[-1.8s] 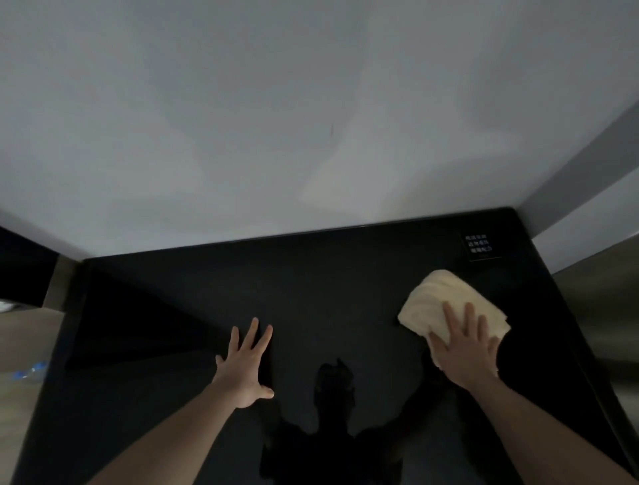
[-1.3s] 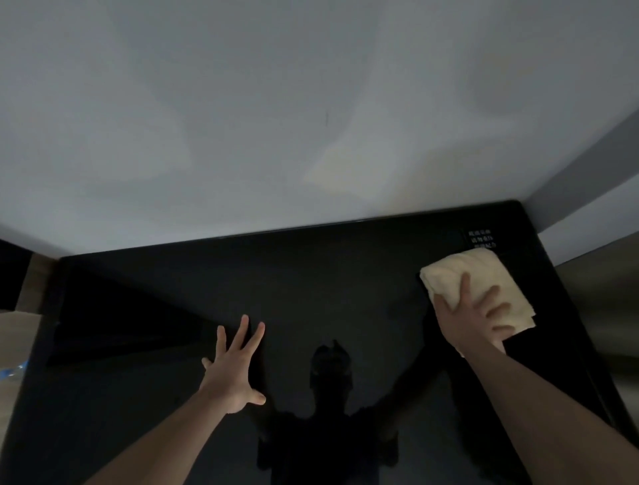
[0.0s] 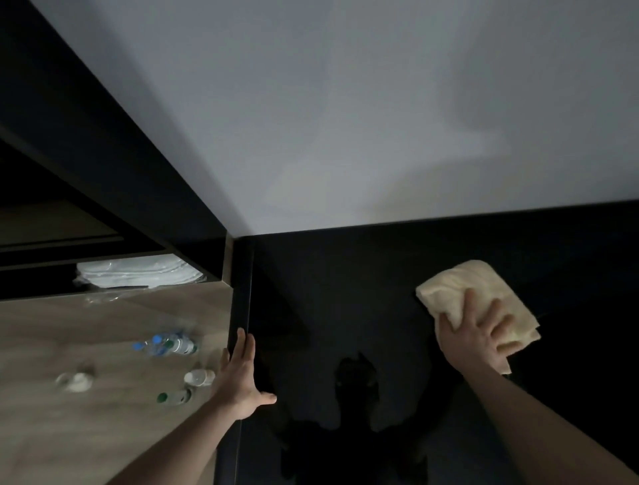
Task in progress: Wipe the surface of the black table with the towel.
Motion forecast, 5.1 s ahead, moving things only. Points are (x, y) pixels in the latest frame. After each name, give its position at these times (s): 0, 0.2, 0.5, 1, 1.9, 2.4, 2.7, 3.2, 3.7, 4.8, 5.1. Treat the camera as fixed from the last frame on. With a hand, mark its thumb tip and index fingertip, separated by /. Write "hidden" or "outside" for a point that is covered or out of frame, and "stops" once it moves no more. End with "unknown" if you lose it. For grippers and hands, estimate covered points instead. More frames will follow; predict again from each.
cream towel: (477, 305) (464, 308) (353, 321) (259, 339) (279, 307) (307, 301) (389, 301) (502, 283) (501, 278) outside outside
left hand: (279, 394)/(248, 330) (274, 390)/(246, 328) (241, 395)/(234, 334) (226, 372)/(238, 331) (299, 336)/(290, 296) (331, 325)/(322, 298) (421, 327)/(405, 296) (531, 308)/(520, 275) (439, 350)/(408, 305) (625, 320)/(576, 261) (625, 320)/(579, 258)
right hand: (442, 311)/(471, 291) (421, 309)/(454, 292) (316, 330)/(343, 306) (252, 371)/(279, 328) (350, 390)/(368, 351) (453, 378)/(467, 344) (525, 360)/(535, 327) (610, 358)/(617, 324) (470, 300)/(481, 258) outside outside

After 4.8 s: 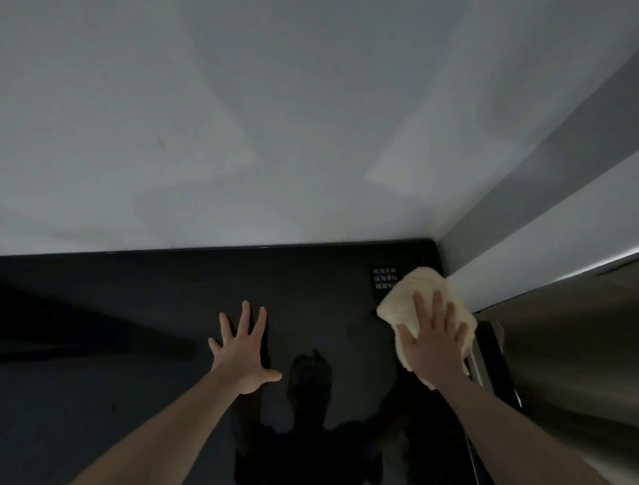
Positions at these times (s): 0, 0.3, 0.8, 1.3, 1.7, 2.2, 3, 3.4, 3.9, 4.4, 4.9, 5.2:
cream towel: (427, 312) (424, 310) (409, 275) (269, 281) (154, 289) (221, 287) outside outside (27, 311) (126, 287) outside outside
left hand: (283, 373)/(261, 306) (282, 373)/(264, 303) (279, 375)/(264, 302) (119, 360)/(110, 318) outside outside outside outside outside outside outside outside
right hand: (402, 323)/(419, 298) (392, 320)/(414, 292) (378, 268)/(398, 250) (233, 285)/(256, 259) (115, 306)/(146, 272) (181, 281)/(213, 262) outside outside outside/(24, 288) (92, 292)/(125, 263) outside outside

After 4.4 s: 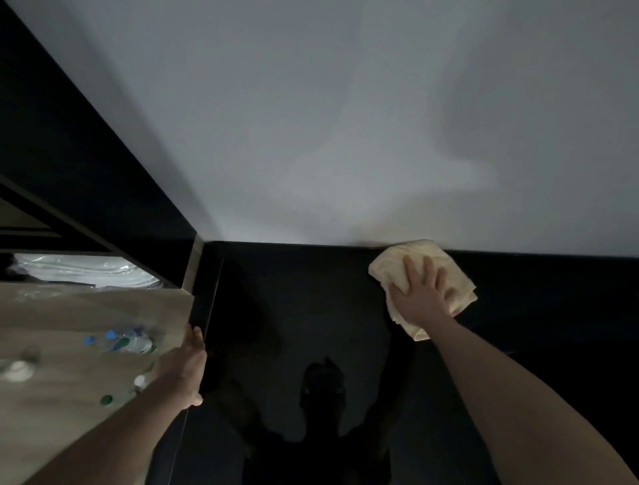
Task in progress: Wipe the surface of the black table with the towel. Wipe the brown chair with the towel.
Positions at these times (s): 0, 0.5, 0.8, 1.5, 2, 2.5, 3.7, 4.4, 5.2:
cream towel: (422, 280) (347, 376) (249, 466) outside outside outside outside outside outside
left hand: (205, 389)/(192, 316) (195, 395)/(186, 320) (177, 418)/(184, 362) outside outside outside outside outside outside
right hand: (390, 281)/(408, 257) (310, 381)/(337, 346) outside/(234, 435) outside outside outside outside outside outside

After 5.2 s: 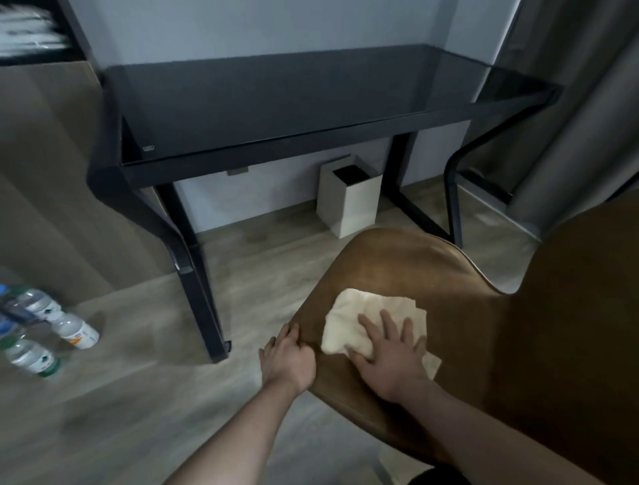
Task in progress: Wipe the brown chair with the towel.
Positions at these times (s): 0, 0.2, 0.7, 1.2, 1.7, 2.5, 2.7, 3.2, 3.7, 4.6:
cream towel: (377, 325) (378, 316) (400, 261) (425, 343) (430, 266) (408, 347) (430, 327) (431, 315) (362, 322) (454, 279)
left hand: (300, 345)/(294, 322) (301, 343)/(295, 320) (302, 337)/(298, 318) (304, 345)/(298, 322) (302, 334)/(297, 314) (308, 338)/(303, 319) (307, 335)/(301, 318) (302, 336)/(299, 317) (292, 342)/(282, 329) (298, 347)/(294, 318)
right hand: (349, 344)/(361, 310) (353, 329)/(369, 297) (373, 272)/(391, 251) (396, 353)/(423, 328) (392, 269)/(424, 255) (385, 364)/(399, 331) (399, 337)/(426, 312) (392, 321)/(421, 298) (336, 337)/(343, 309) (432, 286)/(451, 271)

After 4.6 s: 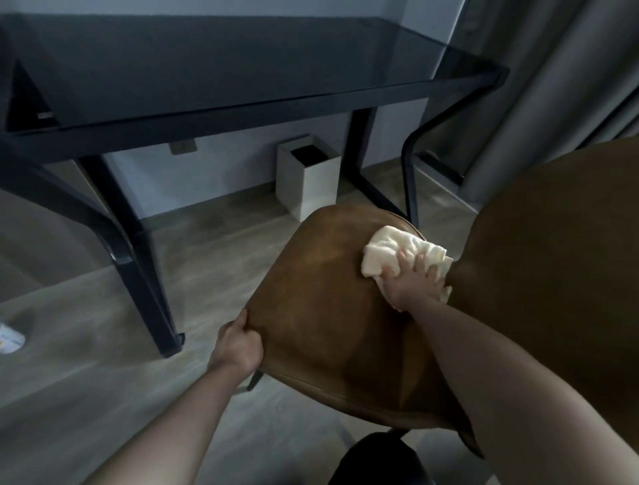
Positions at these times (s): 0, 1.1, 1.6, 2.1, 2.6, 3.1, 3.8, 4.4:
cream towel: (405, 260) (343, 267) (382, 307) (408, 264) (367, 335) (292, 281) (335, 307) (315, 294)
brown leather chair: (464, 300) (464, 300) (464, 300) (464, 300) (464, 300) (464, 300) (445, 303) (412, 273)
left hand: (245, 337)/(243, 306) (244, 320)/(244, 301) (246, 318)/(244, 298) (244, 319)/(243, 300) (248, 324)/(246, 300) (247, 316)/(254, 297) (248, 299)/(249, 284) (235, 252)/(240, 248)
right hand: (384, 267)/(402, 252) (313, 273)/(327, 247) (349, 315)/(368, 290) (379, 261)/(398, 246) (341, 347)/(348, 322) (261, 296)/(265, 271) (319, 308)/(324, 297) (287, 291)/(304, 280)

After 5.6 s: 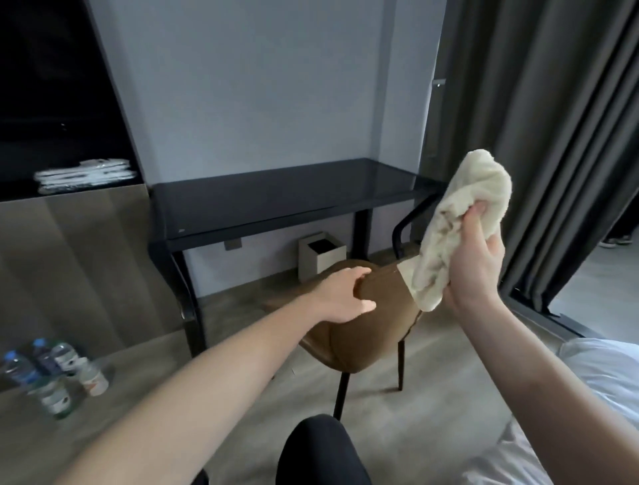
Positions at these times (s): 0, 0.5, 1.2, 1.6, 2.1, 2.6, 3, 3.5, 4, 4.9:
cream towel: (459, 220) (382, 259) (356, 251) (388, 234) (357, 248) (385, 231) (395, 238) (397, 255) (396, 259) (402, 256)
brown leather chair: (371, 325) (345, 325) (313, 301) (320, 291) (308, 306) (321, 286) (329, 285) (332, 279) (336, 277) (340, 271)
left hand: (371, 301)/(367, 268) (347, 287)/(349, 281) (287, 277)/(289, 276) (287, 272)/(291, 270) (287, 277)/(286, 278) (294, 270)/(294, 269) (309, 267)/(308, 264) (309, 267)/(305, 266) (311, 268)/(307, 265) (338, 228)/(317, 251)
right hand: (473, 200)/(453, 201) (359, 258)/(361, 243) (329, 250)/(332, 248) (389, 229)/(387, 230) (326, 258)/(342, 231) (385, 230)/(388, 220) (398, 228)/(420, 229) (401, 240)/(399, 251) (411, 240)/(389, 257) (415, 236)/(394, 242)

